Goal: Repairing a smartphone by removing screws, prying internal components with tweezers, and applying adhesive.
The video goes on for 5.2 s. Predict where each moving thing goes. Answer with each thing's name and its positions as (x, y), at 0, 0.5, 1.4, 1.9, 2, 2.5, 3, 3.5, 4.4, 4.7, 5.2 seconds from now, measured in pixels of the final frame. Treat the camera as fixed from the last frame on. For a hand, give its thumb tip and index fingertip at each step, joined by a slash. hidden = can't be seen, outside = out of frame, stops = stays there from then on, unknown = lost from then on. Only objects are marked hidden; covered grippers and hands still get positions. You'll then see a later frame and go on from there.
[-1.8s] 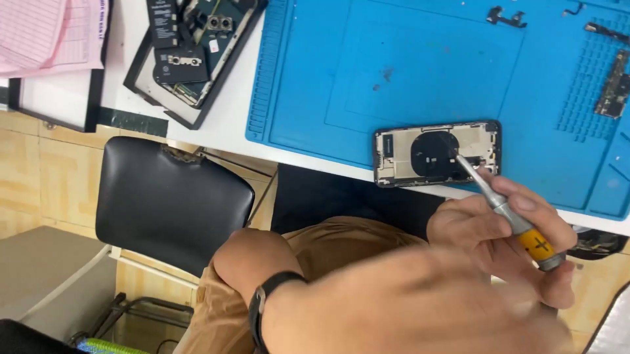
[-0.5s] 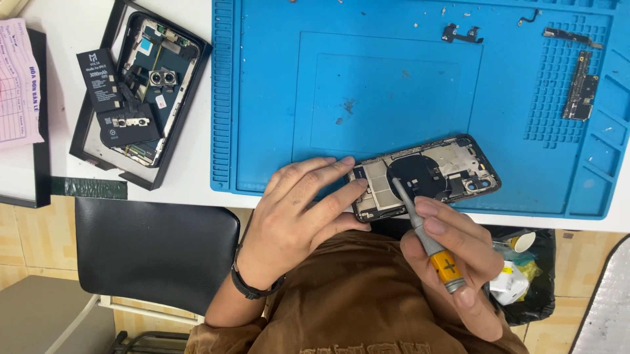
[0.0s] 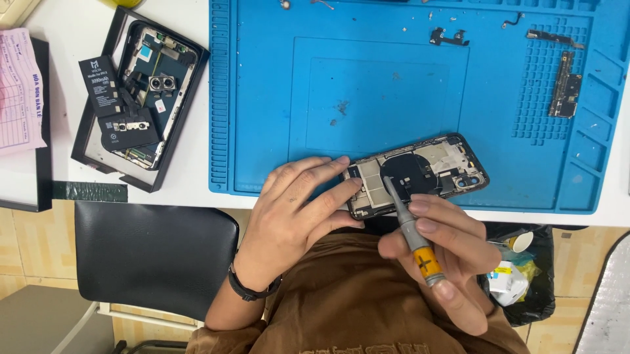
open smartphone housing with black charging coil: (415, 176) (421, 178) (419, 184) (441, 213) (442, 220) (439, 226) (430, 213) (424, 197) (427, 188) (427, 189) (434, 203)
silver screwdriver with yellow band: (412, 234) (416, 233) (417, 234) (433, 272) (436, 271) (431, 279) (428, 271) (436, 244) (466, 234) (478, 233) (495, 234)
left hand: (361, 220)/(357, 184) (359, 219)/(357, 184) (358, 222)/(356, 186) (368, 244)/(368, 205) (369, 245)/(369, 210) (367, 247)/(367, 212) (360, 239)/(358, 201) (363, 232)/(357, 193) (371, 230)/(360, 187) (371, 232)/(366, 187) (391, 187)/(392, 177)
right hand: (389, 240)/(441, 286) (396, 229)/(438, 256) (399, 234)/(447, 293) (407, 262)/(469, 322) (412, 263)/(474, 319) (411, 266)/(462, 328) (410, 255)/(447, 315) (424, 241)/(482, 299) (441, 230)/(519, 277) (464, 227)/(549, 274) (495, 224)/(577, 265)

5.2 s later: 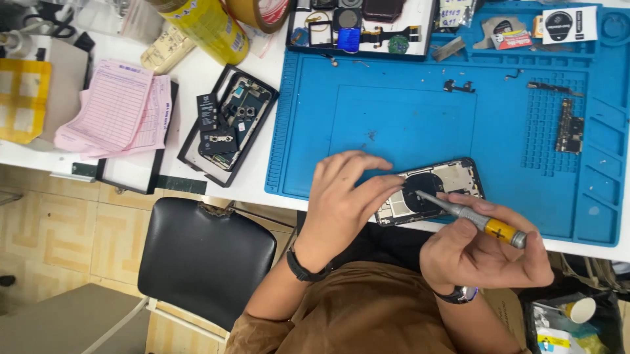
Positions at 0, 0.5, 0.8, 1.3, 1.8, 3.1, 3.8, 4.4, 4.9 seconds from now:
open smartphone housing with black charging coil: (426, 193) (434, 194) (434, 194) (434, 194) (447, 185) (442, 183) (440, 183) (445, 209) (445, 219)
silver screwdriver with yellow band: (474, 219) (481, 220) (484, 219) (481, 217) (500, 212) (492, 203) (501, 213) outside outside
left hand: (399, 186)/(399, 178) (300, 129)/(297, 121) (297, 122)/(295, 115) (291, 130)/(294, 113) (410, 205)/(409, 171) (410, 202)/(410, 167) (418, 221)/(411, 179) (415, 234)/(411, 191) (415, 243)/(406, 198)
right hand: (479, 216)/(530, 236) (484, 217)/(535, 239) (483, 215)/(538, 238) (479, 215)/(535, 235) (503, 209)/(562, 239) (492, 199)/(548, 221) (498, 211)/(560, 230) outside outside

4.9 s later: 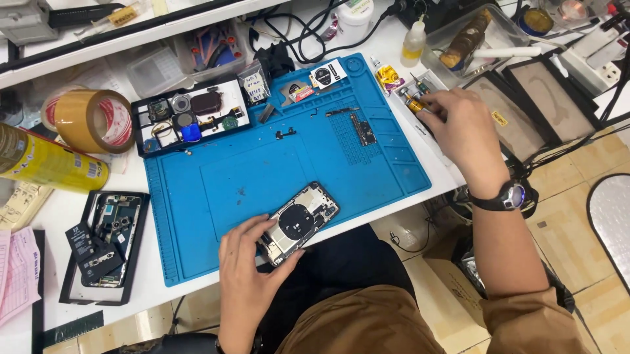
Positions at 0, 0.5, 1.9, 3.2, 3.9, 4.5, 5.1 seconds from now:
open smartphone housing with black charging coil: (297, 222) (283, 219) (272, 212) (270, 215) (284, 214) (296, 226) (295, 218)
small squeeze bottle with yellow label: (414, 44) (414, 44) hidden (347, 202) (432, 134) (404, 32) hidden
left hand: (299, 254)/(272, 222) (289, 249)/(267, 226) (287, 247)/(259, 215) (288, 245)/(257, 214) (293, 248)/(264, 214) (293, 260)/(267, 219) (285, 252)/(274, 212)
right hand: (420, 113)/(422, 96) (441, 71)/(441, 65) unknown

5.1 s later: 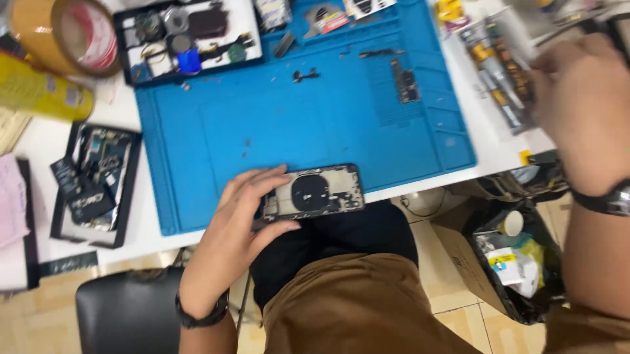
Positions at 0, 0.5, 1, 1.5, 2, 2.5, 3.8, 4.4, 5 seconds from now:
silver metal tweezers: hidden hidden (506, 217) (429, 190) (412, 239) (399, 230) (414, 228) (415, 215) (413, 212)

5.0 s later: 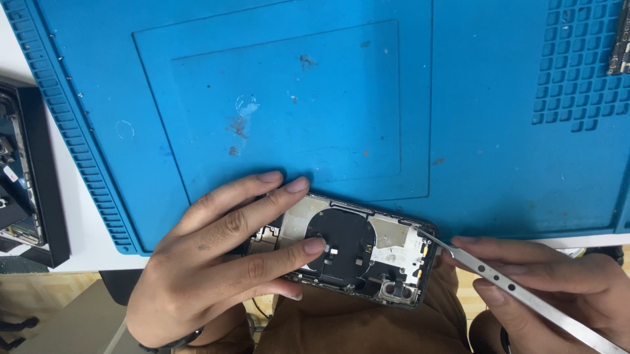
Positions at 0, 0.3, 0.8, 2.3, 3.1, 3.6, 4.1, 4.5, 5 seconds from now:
open smartphone housing with black charging coil: (344, 248) (342, 247) (339, 246) (324, 245) (321, 244) (320, 245) (318, 249) stops
silver metal tweezers: (517, 291) (518, 292) (514, 288) (463, 300) (464, 297) (464, 297) (465, 301) stops
left hand: (305, 291)/(314, 238) (303, 290)/(314, 236) (300, 287)/(309, 237) (280, 280)/(290, 242) (276, 275)/(289, 242) (276, 274)/(287, 243) (276, 276)/(284, 250) (277, 276)/(281, 253) (277, 277)/(281, 254)
right hand: (482, 283)/(484, 267) (483, 288)/(491, 270) (482, 284)/(494, 264) (424, 275)/(422, 258) (423, 271)/(423, 255) stops

